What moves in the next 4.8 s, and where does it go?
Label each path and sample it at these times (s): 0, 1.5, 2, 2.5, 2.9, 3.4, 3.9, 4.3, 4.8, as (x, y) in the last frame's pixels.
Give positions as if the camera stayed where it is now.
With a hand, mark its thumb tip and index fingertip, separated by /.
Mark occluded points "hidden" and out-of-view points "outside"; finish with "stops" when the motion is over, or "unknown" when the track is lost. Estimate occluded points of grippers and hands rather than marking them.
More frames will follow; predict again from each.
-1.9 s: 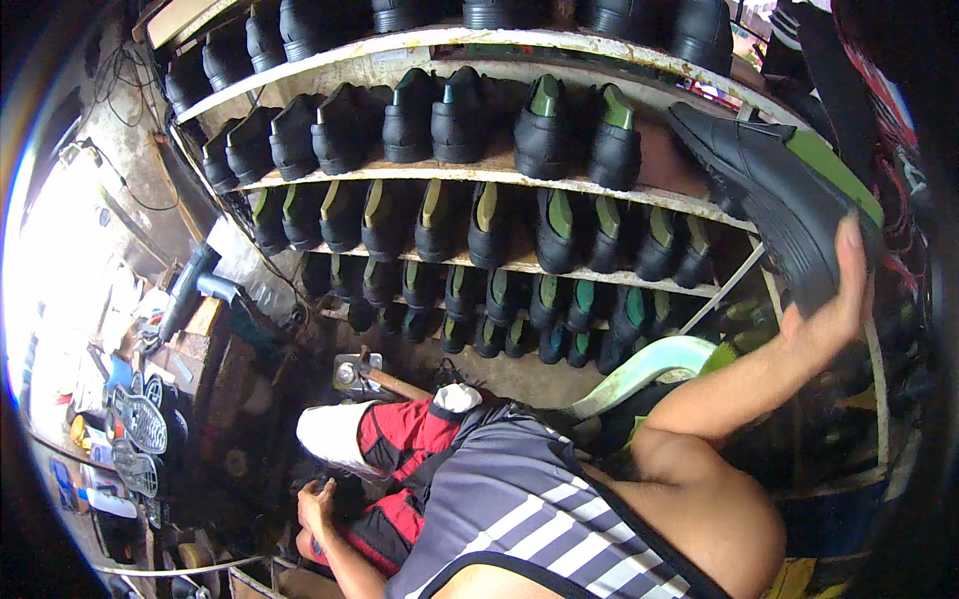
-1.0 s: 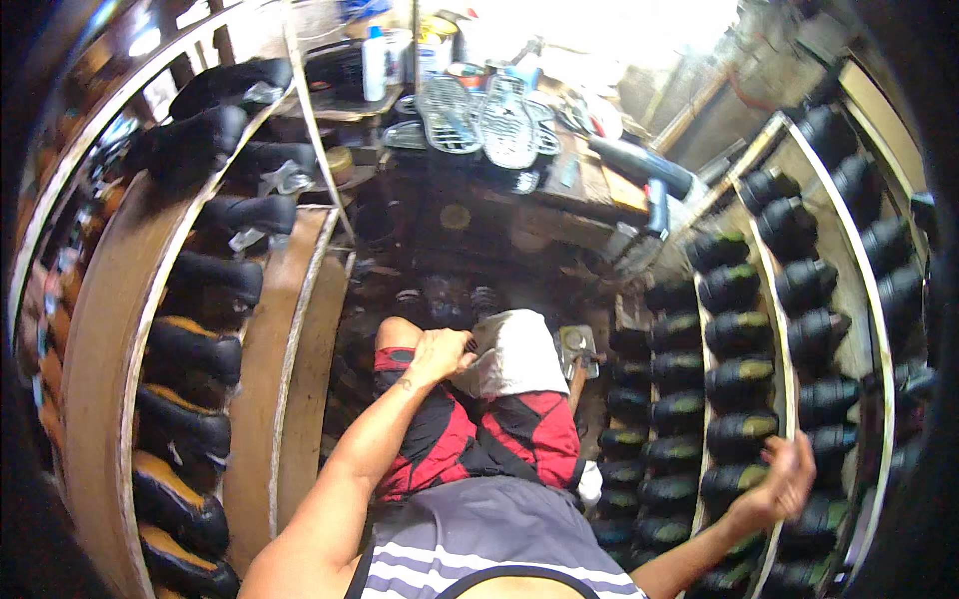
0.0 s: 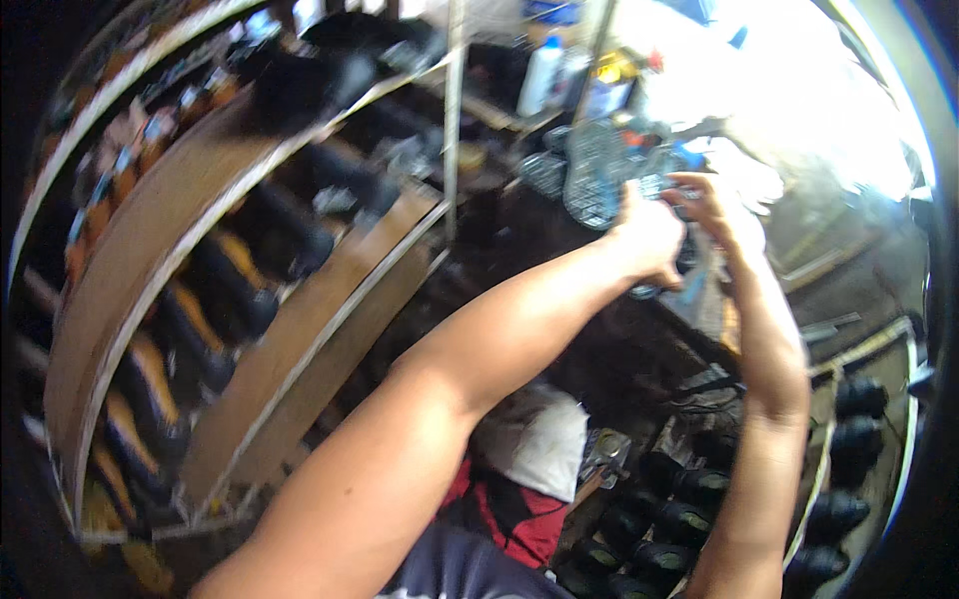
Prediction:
black unsoled shoe with yellow bottom: (393, 123) (400, 124) (472, 410) (497, 445) (498, 441) (499, 439) (406, 345) (352, 255) (366, 256)
dark metal shank strip: hidden (531, 445) (564, 454) (504, 467) (495, 469) (494, 459) (396, 329) hidden hidden
left hand: (674, 292)/(655, 234) (405, 104)/(407, 108) (448, 466)/(486, 416) (475, 452)/(492, 426) (467, 448)/(489, 432) (494, 486)/(480, 427) (395, 355)/(423, 358) (371, 222)/(360, 229) (536, 239)/(507, 188)
right hand: (666, 197)/(672, 176) (562, 441)/(552, 445) (606, 441)/(592, 430) (512, 443)/(517, 418) (499, 449)/(503, 426) (498, 449)/(516, 413) (589, 471)/(624, 449) (554, 480)/(563, 465) (644, 180)/(642, 168)

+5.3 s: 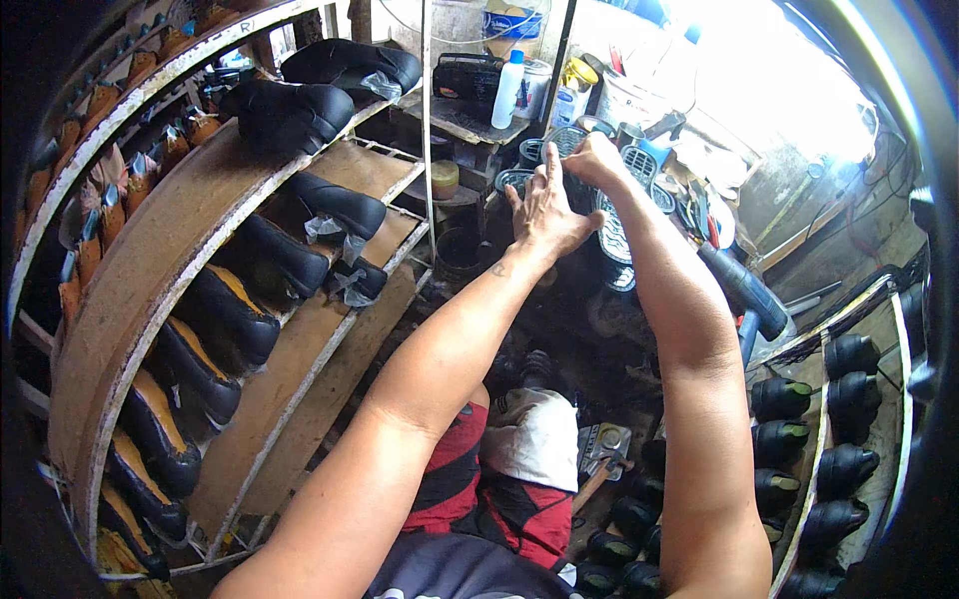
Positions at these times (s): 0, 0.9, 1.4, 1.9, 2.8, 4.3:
black unsoled shoe with yellow bottom: (333, 202) (333, 202) (369, 202) (493, 428) (507, 448) (340, 294)
dark metal shank strip: (583, 322) (565, 512) (567, 520) (568, 502) (504, 482) hidden
left hand: (604, 223)/(539, 149) (357, 173)/(345, 184) (333, 192)/(354, 177) (479, 490)/(484, 417) (490, 460)/(481, 423) (332, 290)/(305, 273)
right hand: (554, 165)/(579, 161) (581, 484)/(588, 484) (582, 491)/(588, 492) (592, 473)/(605, 460) (512, 452)/(518, 436) (582, 593)/(593, 588)

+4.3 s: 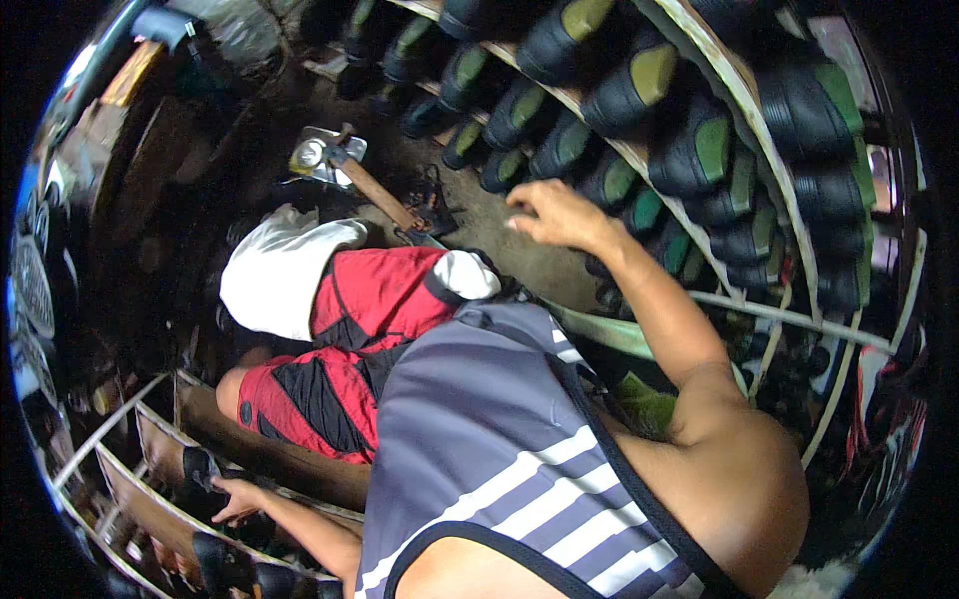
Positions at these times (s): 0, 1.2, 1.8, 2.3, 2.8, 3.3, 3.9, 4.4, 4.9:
black unsoled shoe with yellow bottom: (205, 473) (202, 514) stops
left hand: (207, 476)/(206, 501) (232, 354)/(215, 351) (242, 323)/(224, 316) (218, 370)/(207, 356) (216, 366)/(206, 355) (389, 471)/(386, 467) (473, 491)/(457, 477) (335, 479)/(332, 476) (285, 332)/(290, 333)
right hand: (513, 225)/(514, 204) (517, 260)/(522, 247) (502, 234)/(508, 224) (605, 276)/(608, 260) (530, 353)/(531, 340) (566, 303)/(568, 301) (273, 251)/(287, 241) (321, 243)/(287, 234) (341, 190)/(347, 199)

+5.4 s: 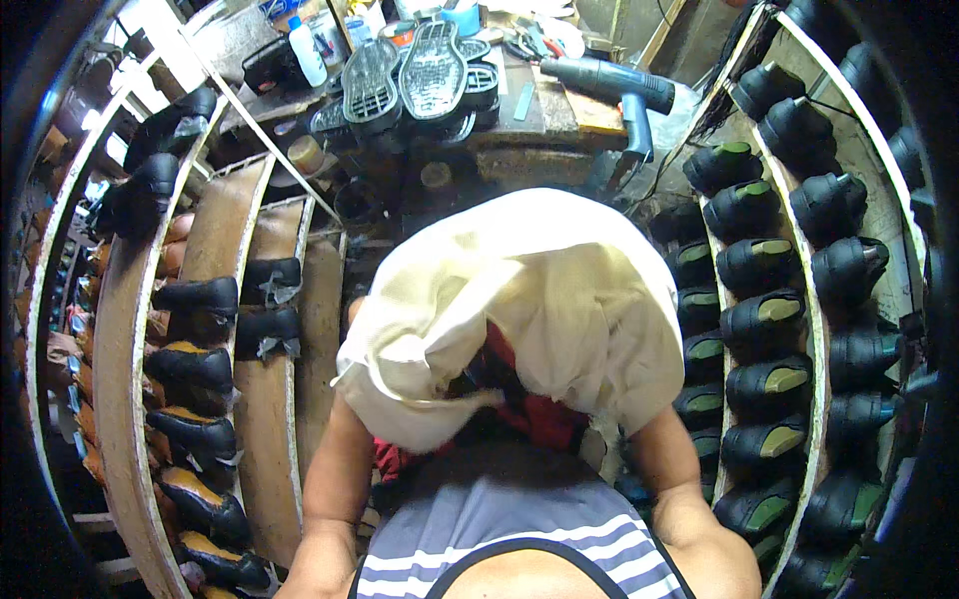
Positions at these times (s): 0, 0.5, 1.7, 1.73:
white cloth: (512, 299) (549, 463) (679, 288) (694, 291)
left hand: (390, 326)/(390, 323) (475, 475)/(478, 467) (715, 160)/(722, 128) (730, 214)/(743, 181)
right hand: (594, 293)/(601, 283) (587, 491)/(596, 486) (671, 417)/(665, 394) (674, 423)/(667, 386)

